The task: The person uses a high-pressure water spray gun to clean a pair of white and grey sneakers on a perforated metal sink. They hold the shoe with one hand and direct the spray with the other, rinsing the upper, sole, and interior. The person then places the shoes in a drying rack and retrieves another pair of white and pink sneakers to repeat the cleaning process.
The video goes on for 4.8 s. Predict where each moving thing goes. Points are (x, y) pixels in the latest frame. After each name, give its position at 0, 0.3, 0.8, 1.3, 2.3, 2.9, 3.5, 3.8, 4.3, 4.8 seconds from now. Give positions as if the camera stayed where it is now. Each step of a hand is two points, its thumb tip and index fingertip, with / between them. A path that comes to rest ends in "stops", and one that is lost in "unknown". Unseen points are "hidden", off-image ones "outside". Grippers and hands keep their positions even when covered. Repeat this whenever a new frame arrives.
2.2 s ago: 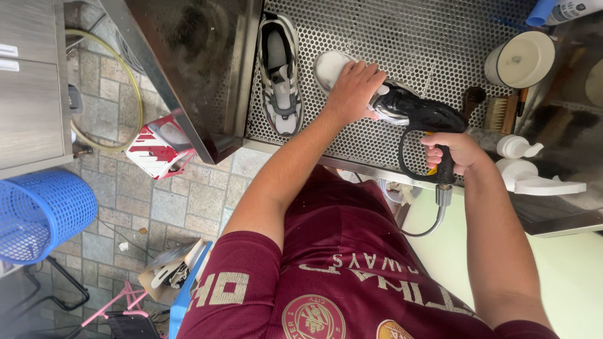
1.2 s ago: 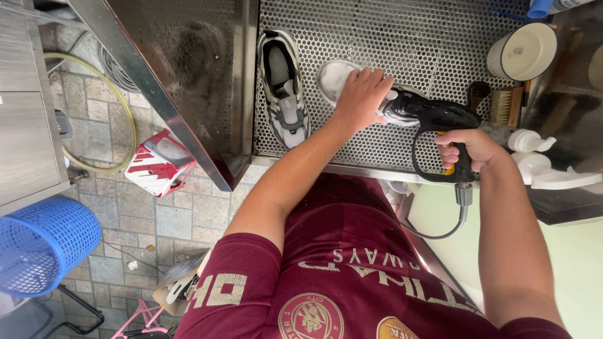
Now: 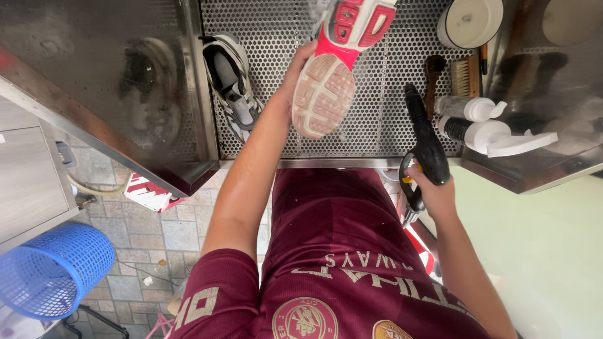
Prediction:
black spray gun with yellow trigger: (427, 146) (424, 146) (424, 152) (427, 152) (337, 105) (320, 264) (320, 264) (320, 264) (320, 264) hidden
white and grey sneaker: (339, 58) (341, 55) (331, 59) (337, 55) (265, 73) (287, 198) (147, 247) (122, 248) (113, 173) (138, 77)
white and grey sneaker: (233, 88) (233, 88) (233, 88) (233, 88) (219, 83) (249, 163) (93, 232) (58, 245) (41, 148) (87, 15)
left hand: (314, 39)/(348, 61) (309, 35)/(358, 44) (297, 38)/(362, 42) (324, 52)/(335, 60) (263, 82)/(247, 80) (271, 190)/(269, 183) (134, 247)/(135, 237) (105, 254)/(100, 238) (81, 173)/(86, 156) (119, 67)/(121, 52)
right hand: (411, 170)/(415, 161) (409, 167)/(412, 161) (407, 169)/(413, 167) (409, 169)/(415, 163) (378, 91)/(383, 80) (383, 160)/(417, 136) (172, 314)/(165, 323) outside outside (200, 105)/(231, 79)

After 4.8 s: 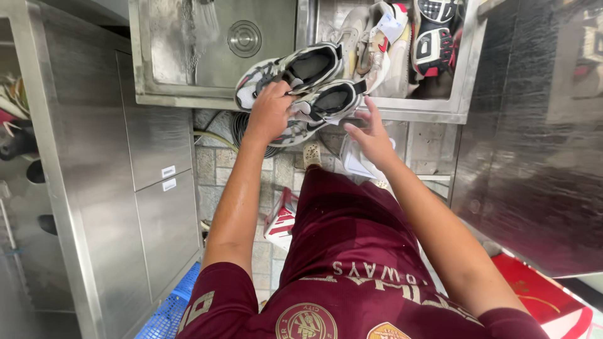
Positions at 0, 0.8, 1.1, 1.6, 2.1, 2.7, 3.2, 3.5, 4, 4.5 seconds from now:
white and grey sneaker: (316, 111) (287, 111) (231, 94) (163, 79) (170, 71) (175, 65) (193, 73) stops
white and grey sneaker: (287, 75) (252, 82) (184, 89) (118, 94) (121, 86) (130, 70) (148, 88) stops
white and pink sneaker: (435, 33) (435, 33) (435, 33) (435, 33) (435, 33) (435, 33) (464, 21) (483, 15) (470, 147) (555, 257)
left hand: (295, 113)/(296, 100) (265, 116)/(267, 101) (210, 110)/(205, 107) (159, 99)/(136, 92) (162, 87)/(142, 81) (170, 93)/(141, 85) (252, 127)/(243, 114) (271, 129)/(267, 117) (420, 174)/(416, 107) (494, 261)/(507, 224)
right hand: (349, 128)/(367, 100) (312, 106)/(333, 80) (317, 116)/(326, 88) (347, 136)/(352, 118) (360, 143)/(362, 127) (415, 123)/(421, 120) (426, 57)/(466, 49) (452, 34)/(478, 35) (453, 195)/(440, 175) (510, 282)/(502, 257)

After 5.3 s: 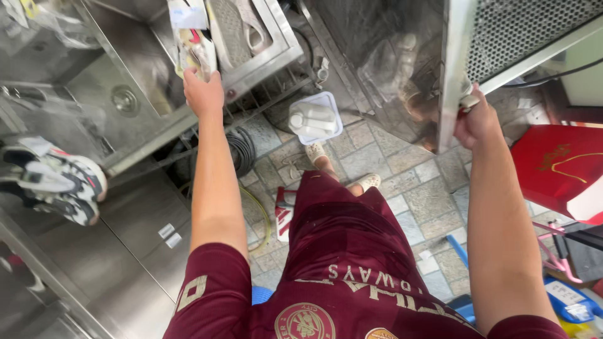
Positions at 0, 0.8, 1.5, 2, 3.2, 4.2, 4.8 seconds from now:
black spray gun with yellow trigger: hidden outside outside outside outside (313, 57) (306, 22)
white and pink sneaker: (466, 96) (335, 119) (239, 135) stops
white and pink sneaker with paper tag: (193, 40) (156, 70) (340, 192) (288, 63) (264, 82) (239, 66) (252, 72)
left hand: (214, 77)/(193, 71) (155, 116)/(141, 103) (305, 179)/(312, 158) (304, 109)/(287, 91) (310, 78)/(289, 83) (260, 66)/(252, 61) (275, 62)/(263, 54)
right hand: (477, 82)/(451, 87) (432, 111)/(435, 102) (434, 197)/(417, 154) (334, 110)/(338, 90) (384, 48)/outside (370, 75)/(365, 79) (358, 19)/(352, 53)

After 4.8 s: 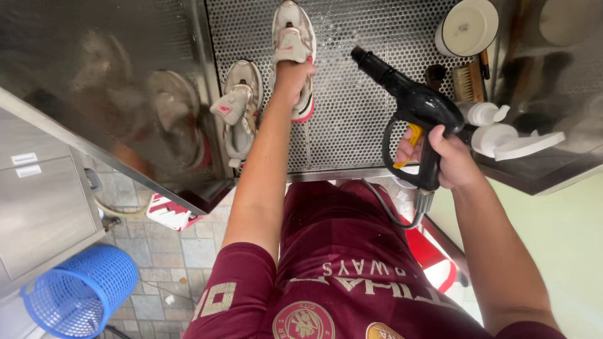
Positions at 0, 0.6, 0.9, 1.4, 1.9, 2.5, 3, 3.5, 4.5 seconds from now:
black spray gun with yellow trigger: (420, 104) (418, 92) (422, 84) (416, 89) (411, 89) (412, 89) (407, 85) (413, 107) (408, 96)
left hand: (313, 65)/(305, 47) (298, 67)/(295, 48) (302, 69)/(300, 51) (303, 70)/(300, 50) (305, 71)/(302, 51) (306, 72)/(306, 56) (307, 72)/(305, 54) (315, 51)/(314, 46) (300, 50)/(306, 47)
right hand: (443, 126)/(408, 135) (443, 104)/(415, 128) (444, 100)/(417, 124) (434, 106)/(411, 127) (427, 104)/(407, 127) (426, 103)/(406, 126) (423, 100)/(403, 125) (422, 130)/(403, 142) (410, 119)/(407, 133)

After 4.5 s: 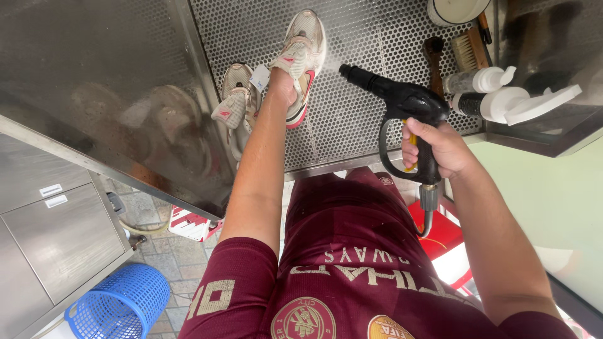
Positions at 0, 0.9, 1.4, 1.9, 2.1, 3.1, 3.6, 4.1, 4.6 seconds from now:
black spray gun with yellow trigger: (408, 101) (417, 91) (410, 96) (400, 98) (410, 90) (409, 96) (404, 110) (429, 113) (435, 109)
white and pink sneaker with paper tag: (300, 66) (298, 65) (299, 67) (299, 66) (298, 67) (301, 65) (293, 65) (308, 65) (327, 67)
left hand: (294, 52)/(300, 48) (296, 50)/(299, 45) (296, 53)/(301, 49) (294, 53)/(299, 50) (295, 55)/(300, 51) (308, 52)/(318, 47) (294, 48)/(301, 46) (308, 50)/(313, 44) (336, 51)/(343, 49)
right hand: (411, 121)/(409, 135) (419, 111)/(417, 128) (412, 115)/(411, 131) (405, 116)/(405, 132) (410, 109)/(410, 127) (410, 120)/(401, 127) (400, 141)/(398, 142) (418, 140)/(422, 146) (423, 135)/(426, 141)

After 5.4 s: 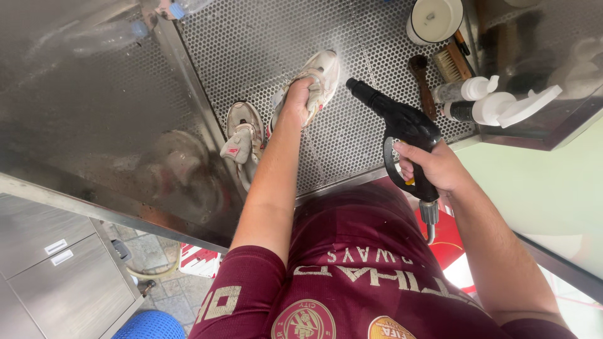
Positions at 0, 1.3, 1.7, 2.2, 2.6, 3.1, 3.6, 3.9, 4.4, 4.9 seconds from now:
black spray gun with yellow trigger: (405, 123) (398, 116) (398, 114) (409, 121) (420, 148) (421, 142) (412, 141) (413, 146) (411, 138) (404, 137)
white and pink sneaker with paper tag: (309, 92) (307, 91) (308, 91) (310, 90) (305, 84) (320, 56) (324, 45) stops
left hand: (314, 78)/(321, 76) (312, 79)/(319, 79) (312, 79)/(318, 80) (317, 80)/(322, 79) (325, 87)/(321, 87) (314, 87)/(318, 81) (336, 60)/(331, 53) (328, 50)/(338, 50) (322, 48)/(337, 53) (321, 50)/(340, 56)
right hand: (395, 145)/(401, 149) (387, 138)/(393, 143) (387, 136)/(393, 141) (402, 148)/(402, 151) (411, 172)/(412, 174) (413, 167)/(413, 170) (402, 170)/(408, 173) (404, 173)/(412, 181) (403, 164)/(415, 168) (394, 161)/(407, 164)

